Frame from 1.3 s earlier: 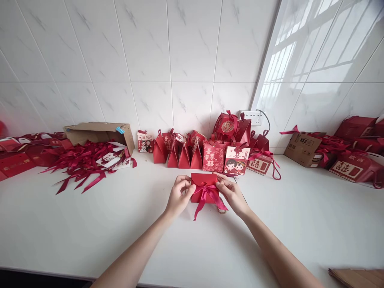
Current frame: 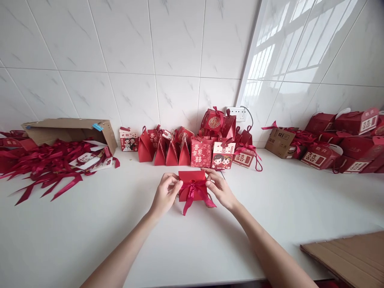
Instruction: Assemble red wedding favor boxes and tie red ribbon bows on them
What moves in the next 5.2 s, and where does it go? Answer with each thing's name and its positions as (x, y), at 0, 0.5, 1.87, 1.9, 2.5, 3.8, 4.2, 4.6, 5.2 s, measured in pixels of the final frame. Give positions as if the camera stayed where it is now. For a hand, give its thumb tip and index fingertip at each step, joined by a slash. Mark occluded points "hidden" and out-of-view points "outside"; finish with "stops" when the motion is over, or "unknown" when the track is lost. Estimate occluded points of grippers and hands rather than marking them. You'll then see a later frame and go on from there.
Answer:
red favor box with ribbon bow, gold emblem and gold cord: (193, 186) (191, 187) (193, 188) (193, 189) (191, 197) (193, 191) (191, 195) stops
left hand: (181, 181)/(177, 190) (186, 188)/(180, 187) (182, 182)/(176, 192) (181, 182)/(176, 192) (178, 179)/(174, 189) (184, 185)/(178, 190) (180, 176)/(175, 188) (180, 181)/(172, 190) (182, 179)/(174, 189)
right hand: (204, 181)/(207, 189) (196, 191)/(198, 181) (202, 178)/(209, 186) (203, 178)/(209, 186) (203, 178)/(205, 183) (201, 179)/(210, 187) (202, 176)/(208, 189) (203, 177)/(211, 189) (201, 178)/(207, 189)

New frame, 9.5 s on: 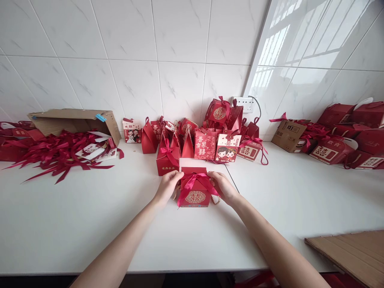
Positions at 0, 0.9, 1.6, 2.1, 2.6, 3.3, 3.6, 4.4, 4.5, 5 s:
red favor box with ribbon bow, gold emblem and gold cord: (194, 188) (195, 188) (195, 188) (195, 188) (195, 189) (195, 188) (194, 187) (198, 175) (202, 178) (206, 168)
left hand: (185, 172)/(175, 182) (184, 172)/(175, 182) (159, 159)/(154, 168) (185, 172)/(174, 183) (185, 173)/(174, 182) (184, 174)/(177, 182) (179, 170)/(176, 180) (206, 198)/(210, 202) (213, 208)/(219, 214) (173, 157)/(171, 163)
right hand: (206, 174)/(214, 181) (207, 172)/(215, 179) (229, 159)/(235, 164) (208, 169)/(213, 181) (205, 173)/(212, 183) (208, 175)/(211, 183) (212, 173)/(214, 173) (195, 195)/(221, 164) (197, 199)/(231, 169) (207, 174)/(219, 156)

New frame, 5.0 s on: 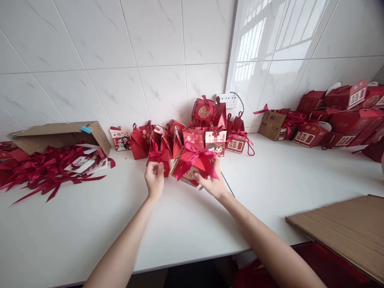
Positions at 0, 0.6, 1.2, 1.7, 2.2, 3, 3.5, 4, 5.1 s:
red favor box with ribbon bow, gold emblem and gold cord: (193, 166) (199, 159) (191, 167) (184, 173) (184, 175) (187, 174) (187, 174) (186, 171) (188, 170)
left hand: (161, 160)/(160, 166) (187, 182)/(181, 166) (157, 162)/(163, 163) (171, 168)/(170, 166) (172, 170)/(170, 177) (176, 174)/(171, 182) (179, 174)/(172, 181) (183, 178)/(174, 172) (183, 179)/(178, 170)
right hand: (193, 172)/(204, 154) (210, 154)/(195, 159) unknown

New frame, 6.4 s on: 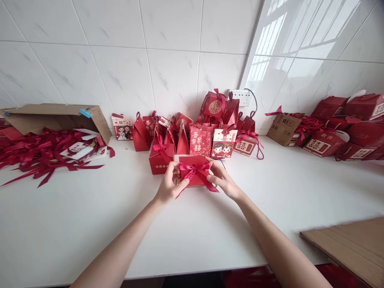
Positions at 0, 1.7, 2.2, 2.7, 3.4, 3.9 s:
left hand: (190, 178)/(184, 168) (181, 175)/(179, 177) (182, 175)/(179, 177) (181, 172)/(178, 176) (180, 168)/(177, 176) (181, 169)/(175, 177)

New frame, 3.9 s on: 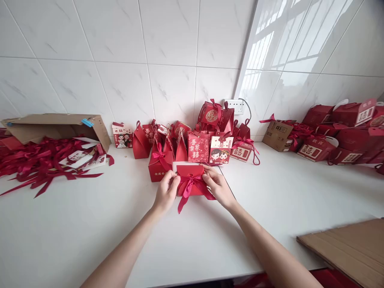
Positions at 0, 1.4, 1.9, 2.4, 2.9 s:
right hand: (203, 172)/(207, 186) (197, 183)/(195, 179) (199, 182)/(197, 179) (204, 172)/(204, 187) (198, 188)/(196, 178)

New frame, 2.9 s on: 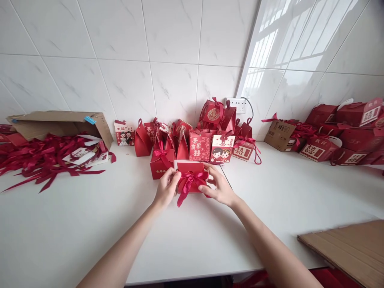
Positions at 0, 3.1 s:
left hand: (180, 173)/(175, 182) (111, 126)/(106, 139)
right hand: (198, 186)/(197, 177) (192, 196)/(194, 165)

